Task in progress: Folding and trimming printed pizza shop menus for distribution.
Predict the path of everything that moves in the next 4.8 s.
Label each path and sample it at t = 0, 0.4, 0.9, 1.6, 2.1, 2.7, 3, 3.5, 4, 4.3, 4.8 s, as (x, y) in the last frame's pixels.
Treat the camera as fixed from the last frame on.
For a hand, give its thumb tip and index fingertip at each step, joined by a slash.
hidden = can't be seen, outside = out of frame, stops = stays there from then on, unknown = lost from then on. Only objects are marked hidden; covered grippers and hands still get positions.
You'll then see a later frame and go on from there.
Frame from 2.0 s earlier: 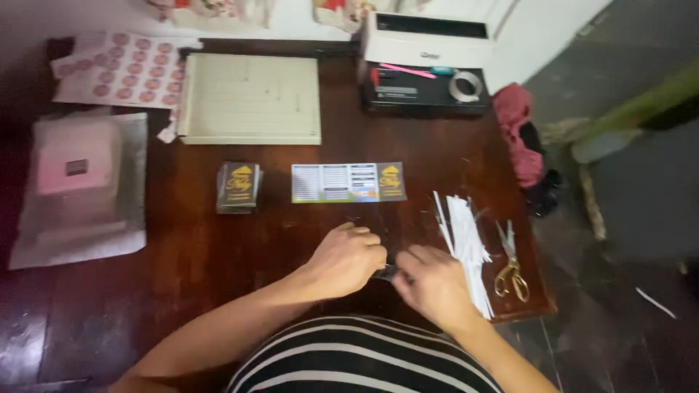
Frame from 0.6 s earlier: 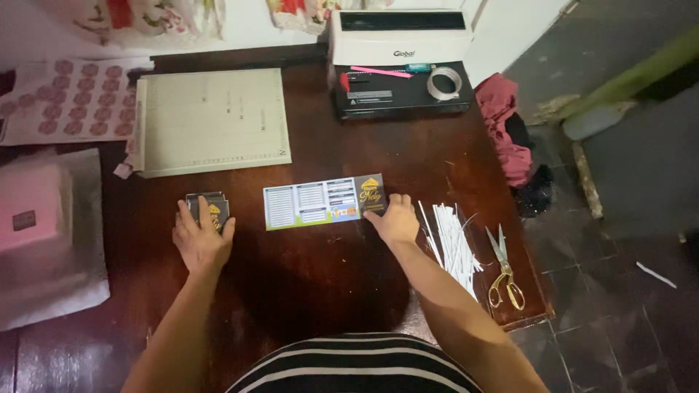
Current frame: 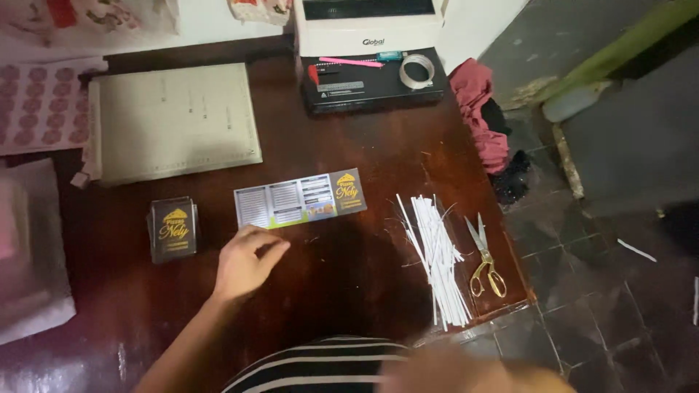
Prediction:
printed pizza menu: (300, 200) (300, 200) (298, 206) (297, 255) (299, 232) (341, 263) (341, 274) (354, 277) (354, 286) (356, 287) (359, 298)
left hand: (283, 244)/(276, 240) (260, 317)/(254, 307) (258, 321)/(254, 311) (319, 262)/(295, 224) (246, 222)/(256, 201) (315, 274)/(321, 249) (289, 260)/(323, 252) (320, 268)/(334, 260) (319, 273)/(325, 263) stops
right hand: (352, 274)/(353, 266) (362, 219)/(355, 200) (363, 220)/(361, 215) (333, 263)/(315, 248) (372, 279)/(356, 259) (364, 293)/(365, 291) (354, 307)/(344, 302) (387, 263)/(383, 241) (386, 272)/(384, 253) (386, 274)/(386, 254) (384, 286)/(383, 267)

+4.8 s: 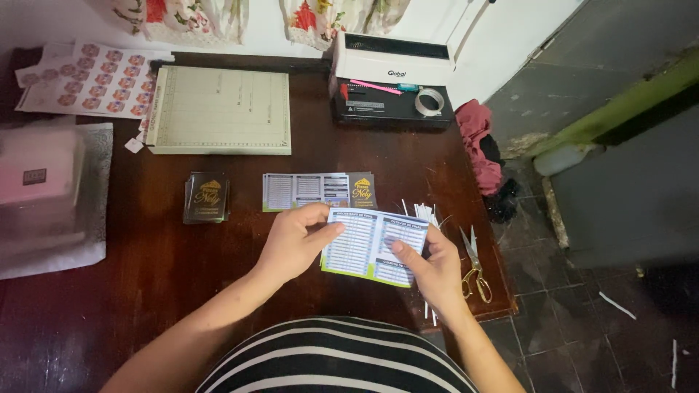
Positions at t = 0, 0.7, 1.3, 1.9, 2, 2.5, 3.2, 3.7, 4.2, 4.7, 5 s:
printed pizza menu: (375, 246) (378, 250) (377, 251) (369, 243) (366, 238) (365, 233) (364, 265) (367, 259) (357, 260) (356, 253) (353, 246)
left hand: (342, 228)/(343, 226) (345, 233)/(349, 228) (343, 233)/(347, 229) (338, 228)/(342, 204) (335, 225)/(335, 201) (330, 222)/(331, 197) (350, 241)/(343, 237) (357, 248)/(356, 243) (352, 245)/(350, 240) (354, 242)/(347, 238) (344, 231)/(342, 228)
right hand: (394, 246)/(394, 232) (401, 242)/(399, 234) (400, 241)/(398, 233) (413, 235)/(404, 247) (402, 241)/(400, 255) (406, 237)/(398, 246) (382, 250)/(388, 249) (377, 256)/(382, 257) (372, 253)/(378, 252) (380, 249)/(388, 246) (386, 246)/(391, 230)

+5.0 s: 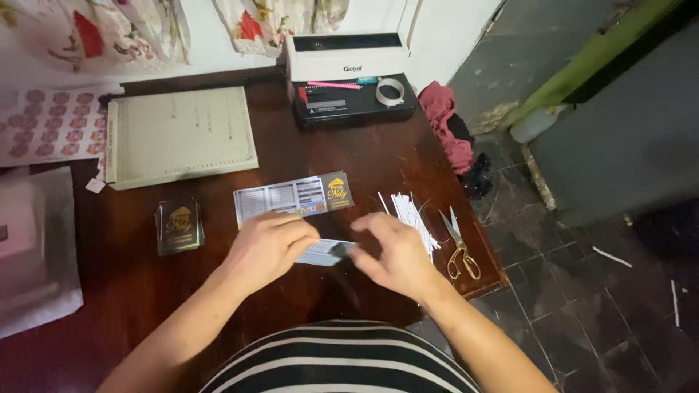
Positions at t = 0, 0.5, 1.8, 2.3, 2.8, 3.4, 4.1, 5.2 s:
printed pizza menu: (323, 252) (348, 223) (332, 255) (331, 258) (333, 263) (333, 264) (327, 245) (312, 255)
left hand: (311, 239)/(309, 237) (315, 246)/(318, 246) (324, 258)/(324, 253) (322, 254)/(321, 247) (322, 254)/(322, 251) (319, 253)/(319, 256) (305, 242)/(308, 244) (293, 252)/(288, 242)
right hand: (355, 247)/(358, 230) (377, 216)/(382, 212) (353, 253)/(352, 246) (350, 256)/(350, 247) (359, 249)/(358, 246) (362, 245)/(355, 255) (355, 250)/(352, 257) (342, 254)/(340, 251)

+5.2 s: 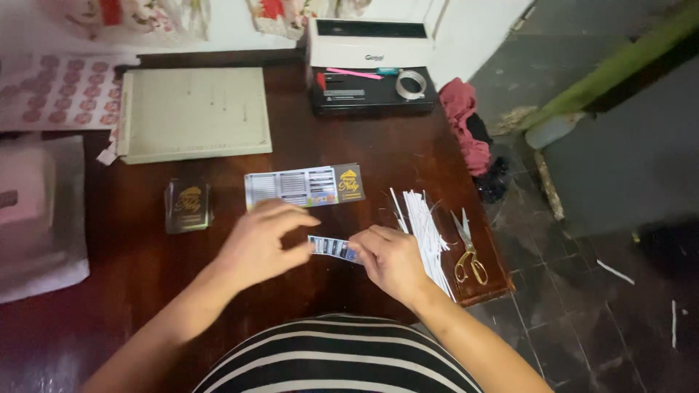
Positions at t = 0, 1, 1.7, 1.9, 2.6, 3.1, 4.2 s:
printed pizza menu: (334, 249) (278, 238) (213, 258) (204, 265) (196, 263) stops
printed pizza menu: (304, 187) (304, 187) (304, 187) (304, 187) (301, 184) (296, 167) (330, 233)
left hand: (307, 241)/(302, 231) (260, 238)/(255, 237) (205, 251)/(198, 243) (195, 259)/(187, 253) (222, 240)/(211, 229) (277, 229)/(281, 233) (314, 229)/(319, 211)
right hand: (357, 247)/(355, 244) (306, 239)/(306, 228) (357, 200)/(364, 186) (352, 192)/(365, 165) (349, 184)/(357, 174) (341, 175)/(343, 173) (361, 227)/(366, 230)

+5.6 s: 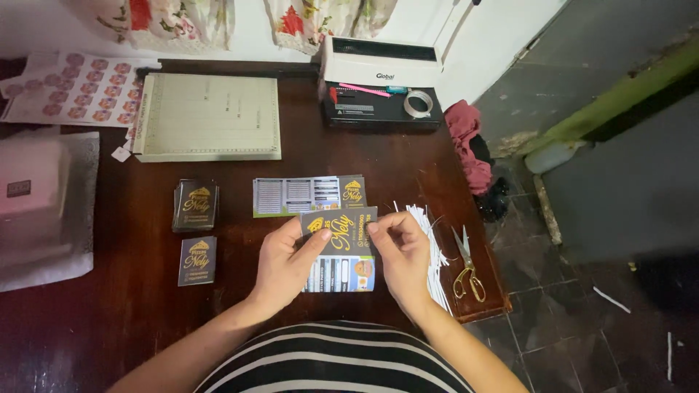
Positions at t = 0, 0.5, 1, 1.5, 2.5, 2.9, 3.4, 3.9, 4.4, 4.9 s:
printed pizza menu: (339, 250) (340, 250) (340, 250) (337, 252) (340, 235) (327, 226) (344, 257) (343, 268) (344, 268) (328, 260)
left hand: (328, 234)/(334, 227) (328, 234)/(334, 227) (327, 236)/(335, 228) (326, 237)/(330, 231) (312, 253)/(320, 244) (301, 245)/(308, 237) (309, 233)/(308, 199) (310, 238)/(304, 235) (307, 245)/(299, 243) (321, 246)/(314, 245)
right hand: (372, 228)/(376, 230) (373, 228)/(377, 232) (371, 229)/(376, 233) (360, 232)/(360, 232) (389, 220)/(384, 225) (375, 227)/(370, 236) (365, 232)/(369, 231) (354, 244)/(361, 244) (355, 249)/(359, 246) (360, 244)/(367, 244)

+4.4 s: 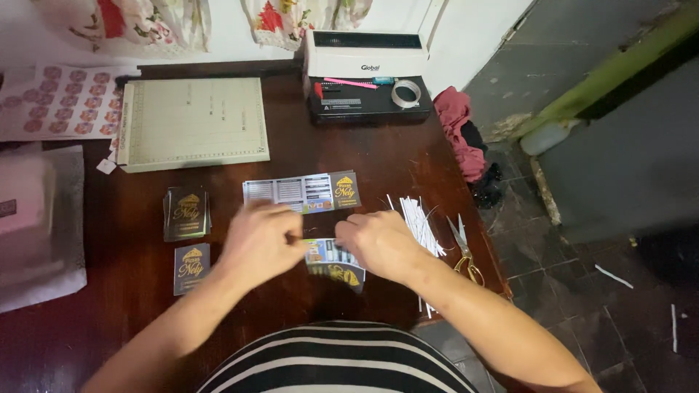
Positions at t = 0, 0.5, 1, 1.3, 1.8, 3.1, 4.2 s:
printed pizza menu: (334, 263) (317, 257) (318, 262) (309, 252) (332, 224) (335, 249) (346, 211)
left hand: (297, 243)/(289, 242) (312, 243)/(305, 243) (313, 242)/(308, 245) (299, 238)/(293, 240) (282, 242)/(277, 239) (316, 240)/(319, 229) (319, 229)/(321, 216)
right hand: (346, 243)/(349, 240) (350, 238)/(357, 238) (330, 245)/(338, 240) (355, 237)/(356, 227) (357, 226)/(355, 230) (359, 251)/(363, 245) (361, 221)/(367, 208)

